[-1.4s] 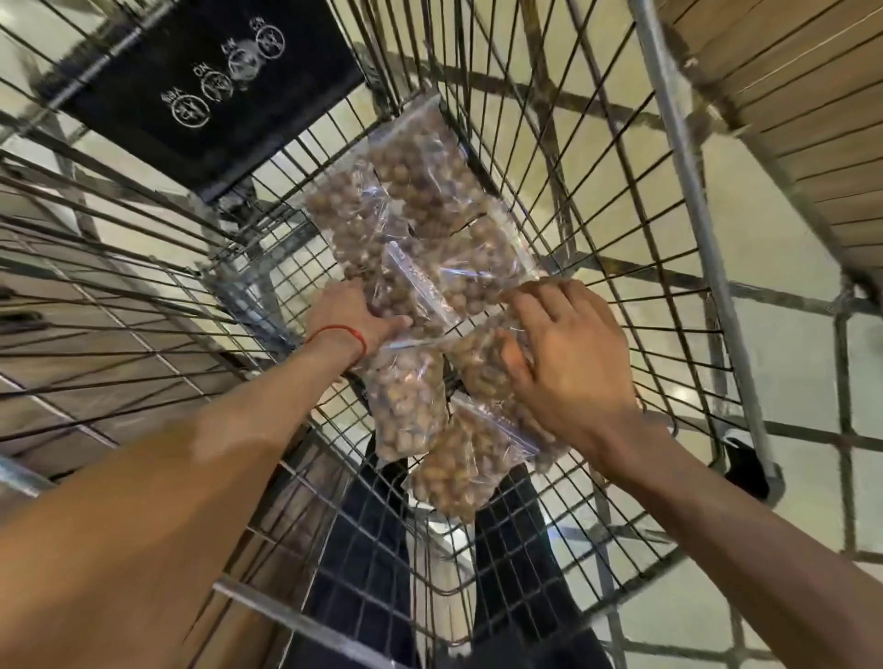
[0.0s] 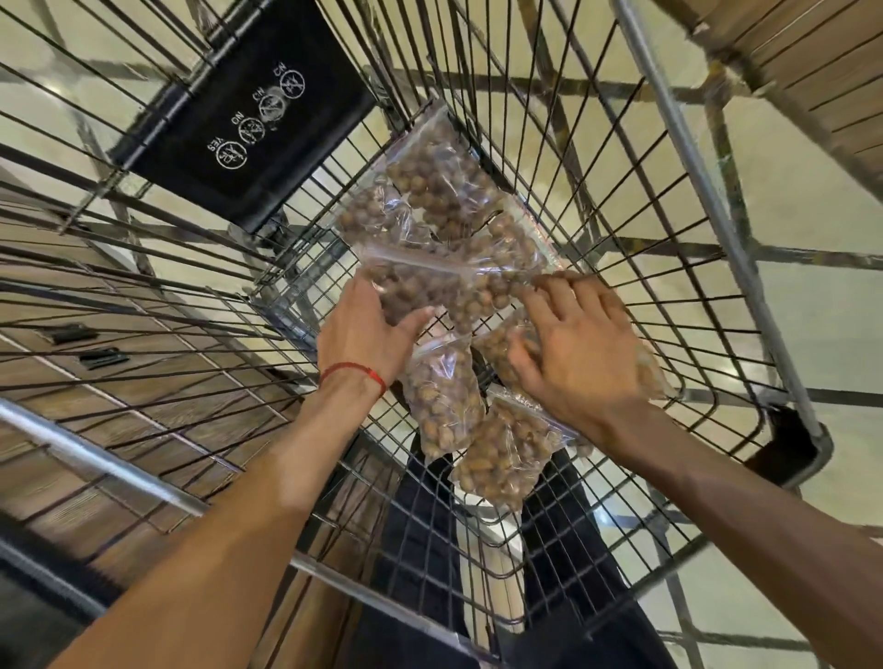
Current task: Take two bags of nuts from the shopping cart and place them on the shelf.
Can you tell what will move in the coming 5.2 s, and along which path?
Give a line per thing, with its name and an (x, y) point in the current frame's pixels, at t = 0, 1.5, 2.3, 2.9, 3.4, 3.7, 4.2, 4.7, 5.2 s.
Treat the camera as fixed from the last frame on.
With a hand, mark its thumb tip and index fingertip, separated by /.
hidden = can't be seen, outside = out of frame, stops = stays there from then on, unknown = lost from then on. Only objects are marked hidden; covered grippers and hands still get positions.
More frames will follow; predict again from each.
clear bag of round brown nuts: (411, 290) (369, 326) (384, 369) outside outside outside outside outside outside
clear red-zip bag of round brown nuts: (497, 265) (487, 253) (532, 295) (685, 445) outside outside outside outside outside
left hand: (439, 309)/(395, 296) (403, 321)/(373, 317) (406, 331)/(366, 328) (491, 593)/(454, 525) outside outside outside outside outside
right hand: (518, 331)/(529, 300) (457, 266)/(470, 280) (501, 321)/(497, 305) (665, 466)/(637, 442) outside outside outside outside outside

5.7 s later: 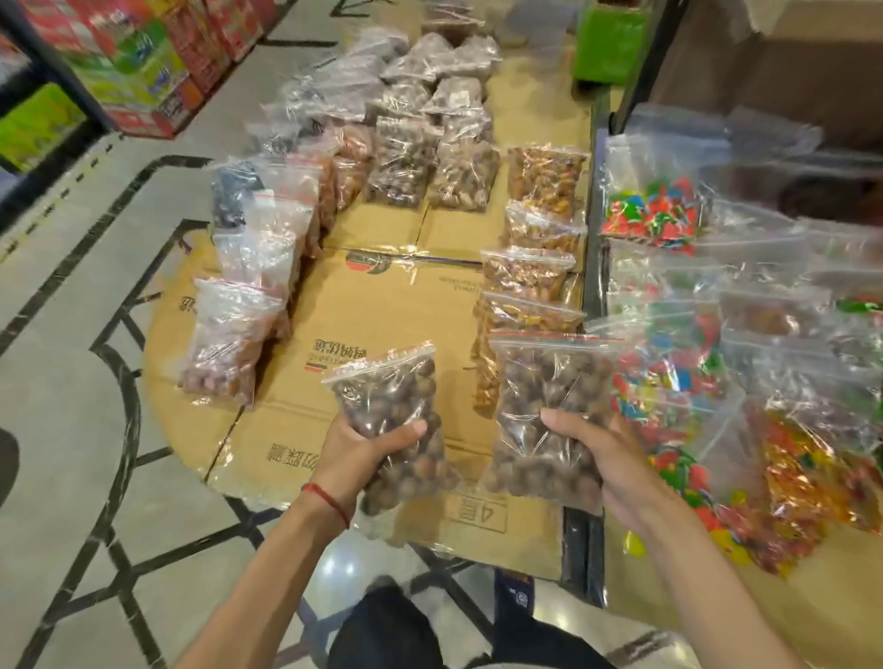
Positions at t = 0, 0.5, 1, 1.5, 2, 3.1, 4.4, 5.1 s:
clear bag of round brown nuts: (395, 428) (312, 326) (332, 237) (381, 177) (389, 181) (381, 150) stops
clear red-zip bag of round brown nuts: (549, 418) (410, 358) (403, 288) (400, 241) (411, 248) (367, 195) (364, 207) (364, 207)
left hand: (425, 435)/(412, 406) (337, 340)/(342, 315) (352, 237)/(348, 226) (394, 166)/(381, 171) (395, 173)/(369, 168) (326, 274)/(322, 252) (348, 313)/(352, 290) (446, 455)/(478, 420)
right hand: (543, 419)/(537, 412) (381, 346)/(405, 350) (379, 275)/(404, 276) (382, 234)/(396, 231) (396, 238)/(407, 240) (360, 192)/(371, 192) (395, 306)/(417, 285) (493, 520)/(539, 521)

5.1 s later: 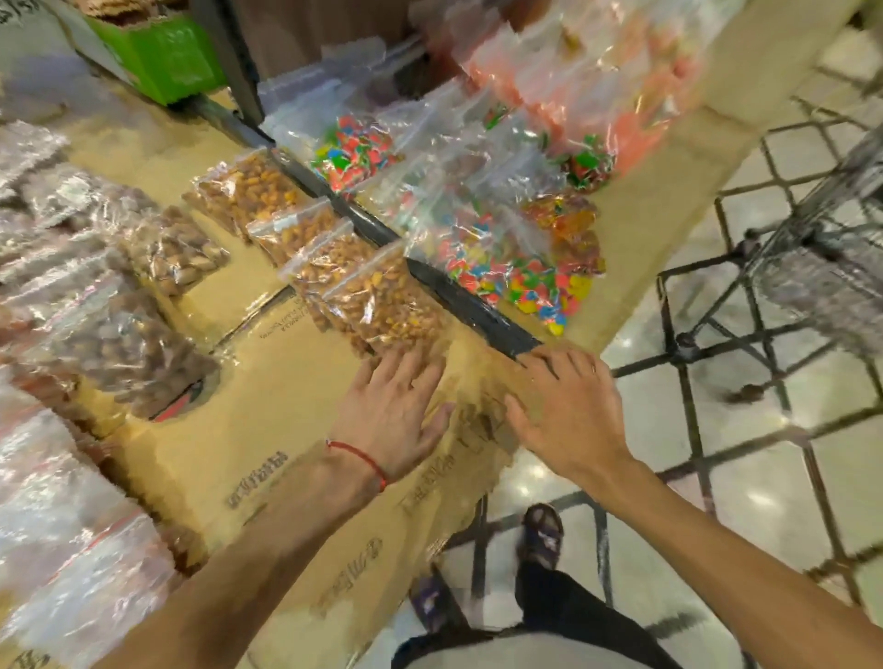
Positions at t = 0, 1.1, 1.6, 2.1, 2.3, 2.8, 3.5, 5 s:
left hand: (450, 401)/(432, 365) (854, 258)/(842, 240) outside outside outside outside outside (878, 241)/(868, 243)
right hand: (513, 396)/(528, 366) outside outside outside outside outside (880, 276)/outside outside

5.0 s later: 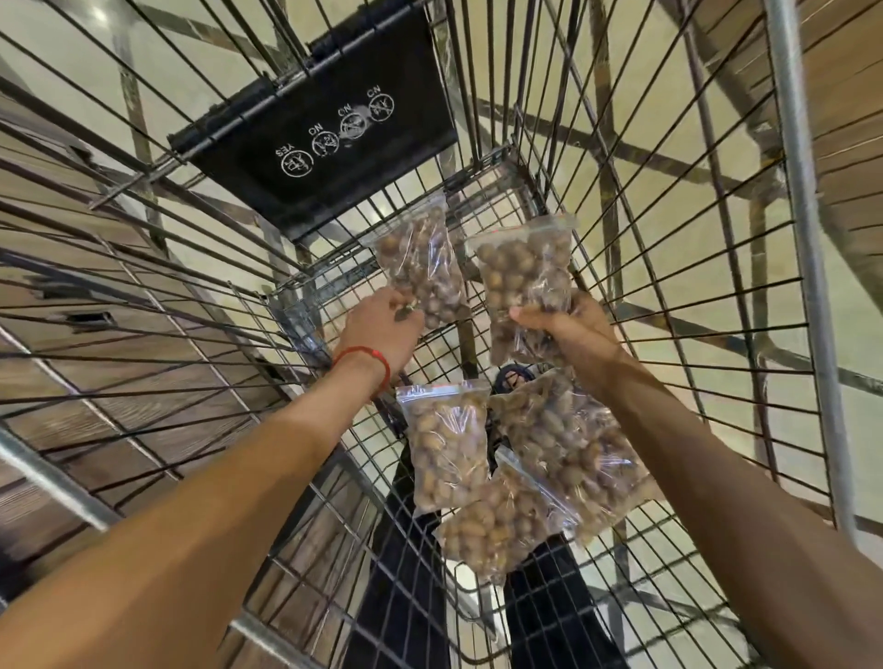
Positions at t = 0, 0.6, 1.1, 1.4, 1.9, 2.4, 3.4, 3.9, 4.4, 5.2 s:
small clear bag of round brown nuts: (421, 262) (425, 270) (420, 268) (433, 304) (435, 393) (457, 583) outside outside outside outside
clear orange-zip bag of round brown nuts: (526, 287) (541, 281) (543, 293) (546, 310) (591, 387) (639, 584) outside outside outside outside
left hand: (424, 307)/(413, 297) (444, 272)/(433, 288) (445, 283)/(430, 284) (451, 323)/(449, 324) (473, 460)/(458, 412) outside/(474, 603) outside outside outside outside
right hand: (516, 320)/(520, 312) (525, 317)/(543, 316) (533, 329)/(544, 315) (533, 347)/(549, 323) (576, 427)/(603, 395) (631, 648)/(628, 562) unknown

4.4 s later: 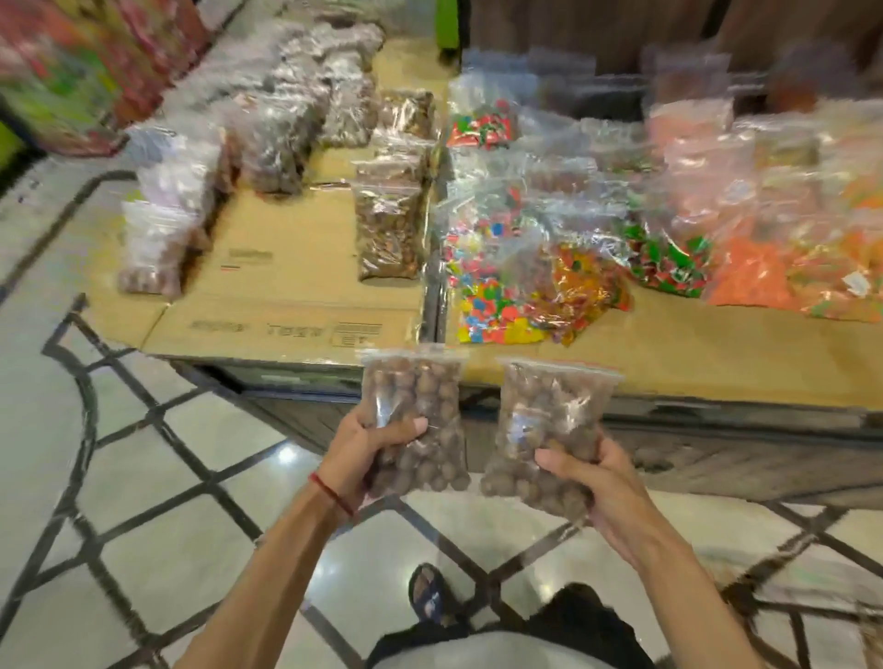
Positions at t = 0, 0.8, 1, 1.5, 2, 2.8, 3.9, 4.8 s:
small clear bag of round brown nuts: (415, 422) (227, 274) (224, 259) (237, 214) (254, 169) (237, 173) (239, 156) (239, 156)
clear orange-zip bag of round brown nuts: (549, 435) (374, 300) (362, 286) (331, 289) (339, 263) (335, 268) (296, 241) (275, 246)
left hand: (426, 433)/(421, 406) (246, 273)/(247, 274) (243, 258)/(243, 264) (243, 221)/(251, 215) (257, 177)/(262, 165) (237, 201)/(233, 182) (174, 264)/(181, 255) (280, 267)/(292, 258)
right hand: (534, 471)/(546, 425) (313, 276)/(330, 268) (294, 259)/(315, 248) (236, 251)/(272, 250) (246, 219)/(285, 211) (255, 232)/(277, 229) (230, 218)/(270, 210) (318, 269)/(343, 250)

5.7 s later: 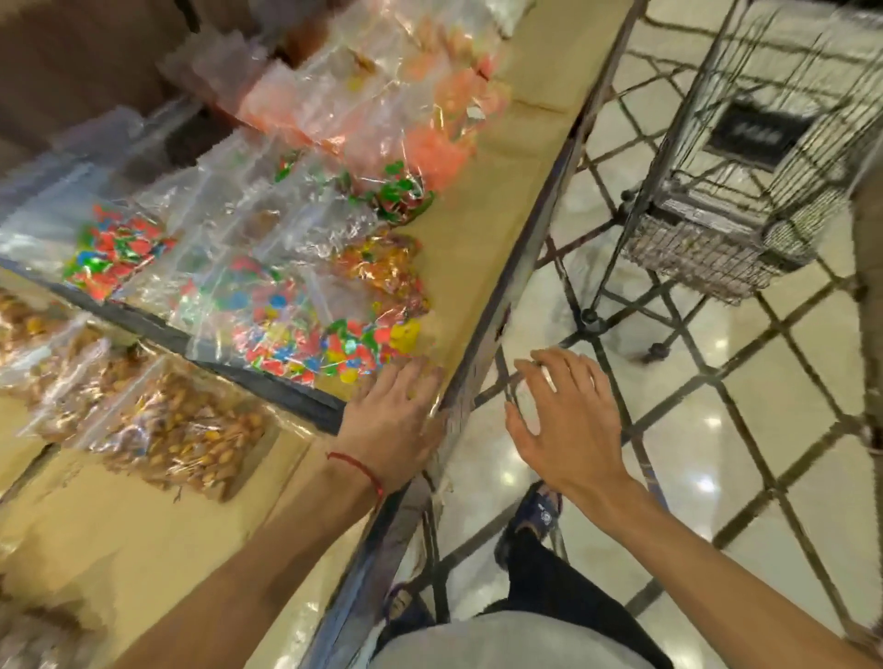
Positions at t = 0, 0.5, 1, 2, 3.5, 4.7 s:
clear red-zip bag of tan nuts: hidden hidden (711, 252) (711, 252) (737, 233) (748, 229)
left hand: (443, 412)/(435, 371) (642, 273)/(623, 260) (710, 173)/(702, 168) (771, 137)/(764, 137) (717, 198)/(716, 200) (680, 219)/(666, 219)
right hand: (516, 401)/(525, 364) (706, 282)/(715, 264) (769, 189)/(786, 187) (798, 171)/(807, 175) (734, 229)/(736, 233) (743, 218)/(736, 223)

